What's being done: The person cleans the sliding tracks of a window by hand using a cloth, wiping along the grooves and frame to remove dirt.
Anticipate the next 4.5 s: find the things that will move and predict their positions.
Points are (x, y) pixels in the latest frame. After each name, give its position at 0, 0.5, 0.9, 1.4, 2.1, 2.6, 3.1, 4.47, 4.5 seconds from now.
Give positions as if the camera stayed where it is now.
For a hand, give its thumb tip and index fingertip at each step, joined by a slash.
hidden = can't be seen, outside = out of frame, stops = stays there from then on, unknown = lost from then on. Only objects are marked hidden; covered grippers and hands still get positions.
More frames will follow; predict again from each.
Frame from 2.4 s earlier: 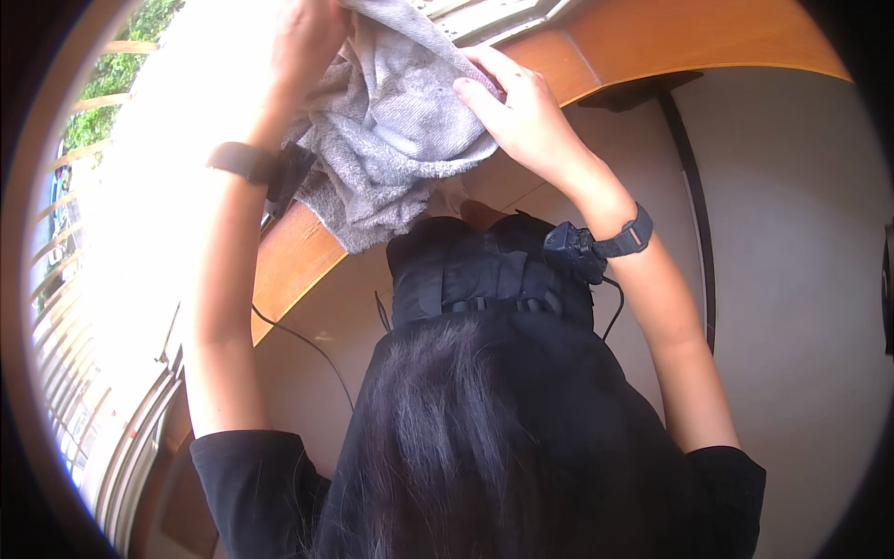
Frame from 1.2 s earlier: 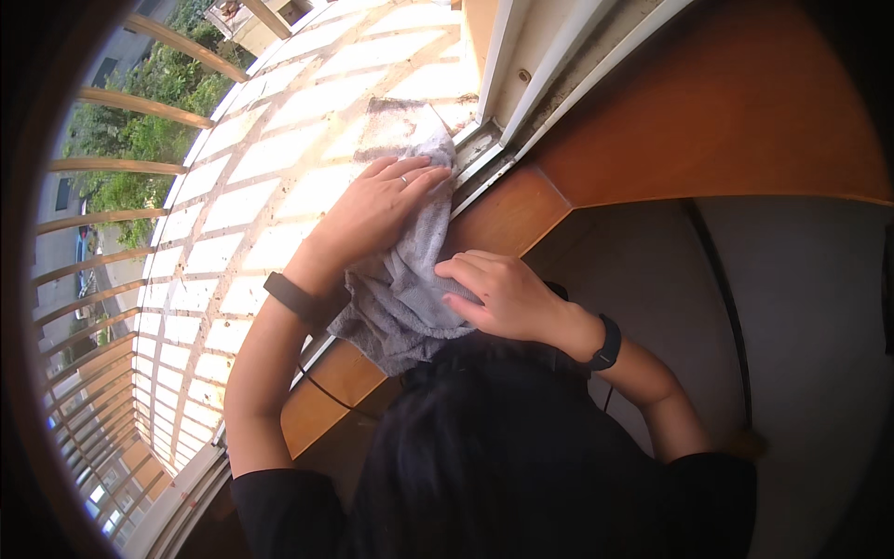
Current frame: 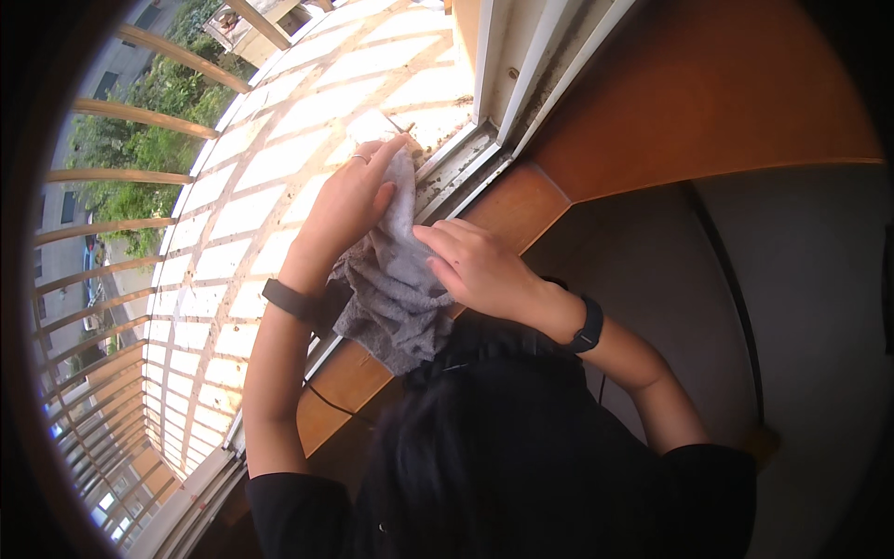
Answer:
gray cleaning cloth: (393, 266) (408, 263) (406, 261) (404, 263) (393, 262) (404, 258) (406, 262) (432, 250) (436, 250)
left hand: (385, 182)/(404, 147) (411, 186)/(440, 166) (422, 187)/(456, 167) (394, 192)/(399, 184) (378, 183)/(375, 156) (413, 197)/(447, 173) (434, 186)/(451, 172) (453, 159)/(441, 148) (460, 151)/(448, 141)
right hand: (436, 261)/(420, 233) (464, 275)/(448, 248) (468, 269)/(452, 243) (462, 269)/(442, 242) (449, 258)/(431, 227) (466, 284)/(447, 258) (462, 267)/(445, 242) (487, 247)/(477, 216) (491, 239)/(483, 208)

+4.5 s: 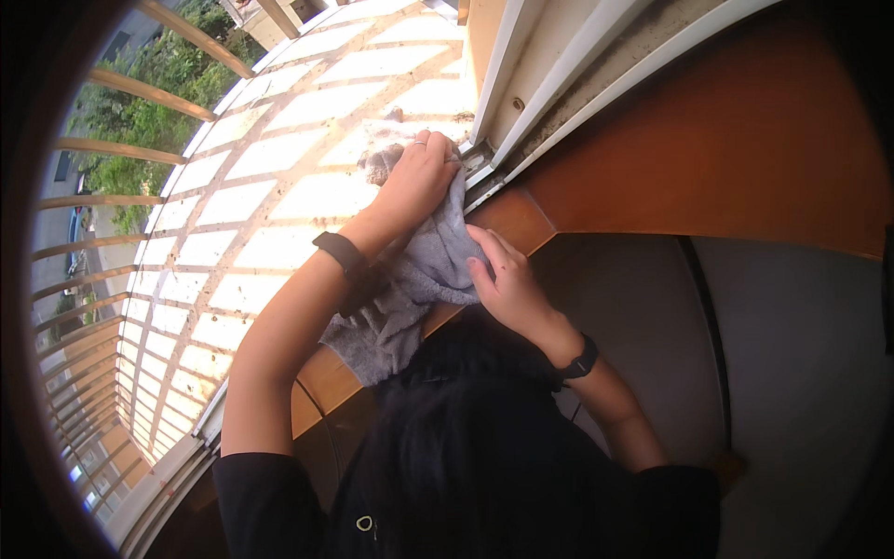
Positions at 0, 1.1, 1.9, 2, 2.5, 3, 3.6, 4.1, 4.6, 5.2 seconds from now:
gray cleaning cloth: (419, 263) (451, 250) (284, 253) (264, 257) (223, 138) (195, 125) (245, 171) (299, 269) (396, 184) (294, 277)
left hand: (453, 165)/(443, 153) (477, 145)/(462, 139) (97, 174)/(115, 148) unknown
right hand: (475, 258)/(470, 227) (537, 225)/(527, 199) (273, 159)/(269, 120) (236, 186)/(228, 112) (255, 110)/(243, 87) (149, 96)/(140, 120) (227, 161)/(246, 133) (335, 269)/(315, 255) (429, 198)/(417, 183) (329, 281)/(321, 275)

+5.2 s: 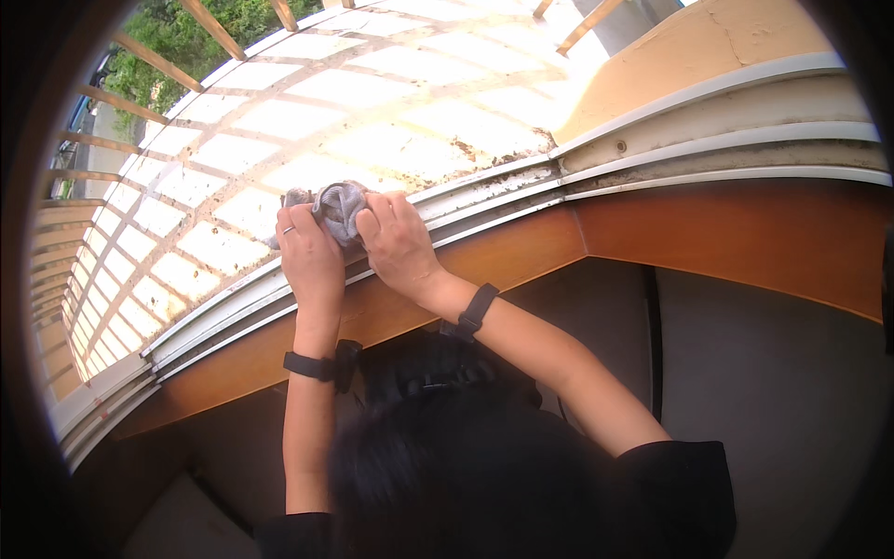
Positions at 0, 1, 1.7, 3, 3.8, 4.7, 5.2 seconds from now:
gray cleaning cloth: (335, 214) (268, 252) (239, 263) (469, 166) (573, 143) (608, 147) (586, 162)
left hand: (317, 219)/(312, 211) (255, 272)/(253, 241) (227, 271)/(221, 253) (463, 195)/(465, 146) (565, 174)/(562, 120) (562, 203)/(567, 161) (544, 179)/(554, 129)
right hand: (370, 230)/(367, 221) (292, 280)/(283, 243) (267, 277)/(250, 261) (497, 204)/(508, 190) (611, 190)/(620, 195) (508, 181)/(540, 152) (567, 249)/(594, 199)

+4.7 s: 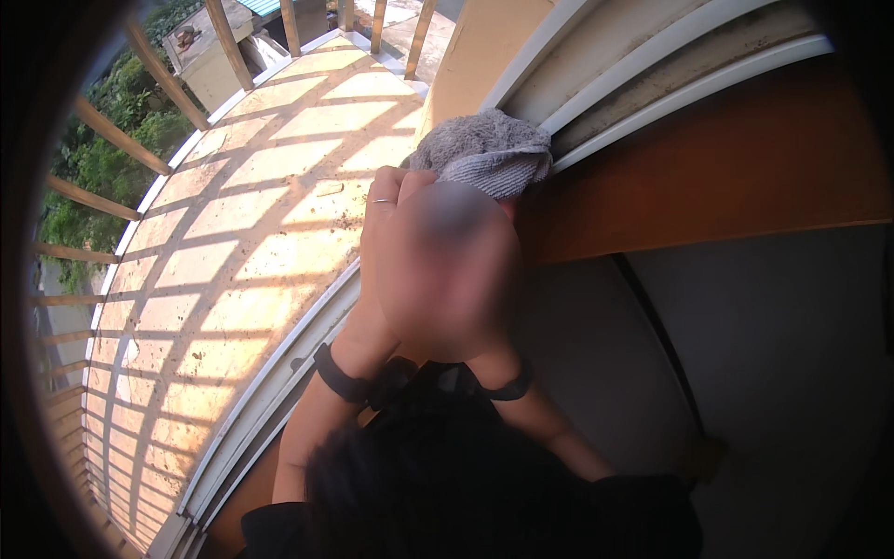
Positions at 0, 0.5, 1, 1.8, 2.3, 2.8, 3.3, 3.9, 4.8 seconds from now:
gray cleaning cloth: (475, 165) (449, 201) (424, 253) (352, 208) (308, 157) (286, 166) (321, 212) (290, 196) (433, 210)
left hand: (455, 242)/(439, 201) (423, 231)/(409, 180) (395, 267)/(372, 219) (304, 203)/(299, 179) (256, 206)/(254, 163) (196, 166)/(203, 119) (303, 180)/(296, 137) (225, 161)/(239, 130) (440, 229)/(442, 152)
right hand: (392, 249)/(410, 205) (460, 303)/(467, 240) (477, 250)/(463, 217) (399, 199)/(377, 175) (338, 86)/(326, 83) (330, 108)/(333, 120) (319, 160)/(325, 141) (333, 210)/(333, 182) (445, 274)/(529, 216)

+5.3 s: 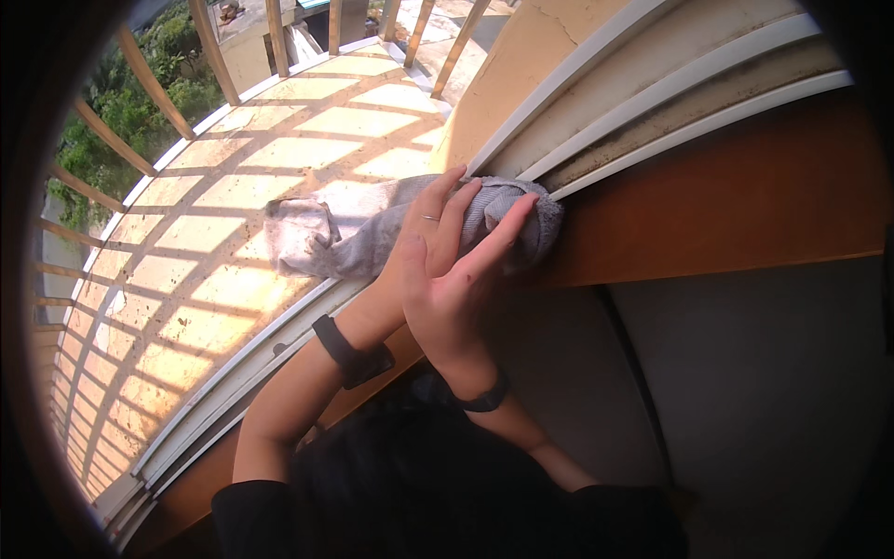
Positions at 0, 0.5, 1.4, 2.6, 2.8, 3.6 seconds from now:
gray cleaning cloth: (416, 224) (413, 221) (469, 211) (495, 187) (475, 192) (667, 155)
left hand: (482, 241)/(483, 184) (502, 238)/(512, 192) (458, 208)/(478, 167) (535, 183)/(542, 147) (565, 173)/(573, 143) (786, 40)/(786, 27)
right hand: (407, 238)/(528, 199) (404, 209)/(549, 149) (516, 292)/(560, 259) (492, 274)/(535, 197) (486, 296)/(530, 238) (556, 264)/(558, 182)

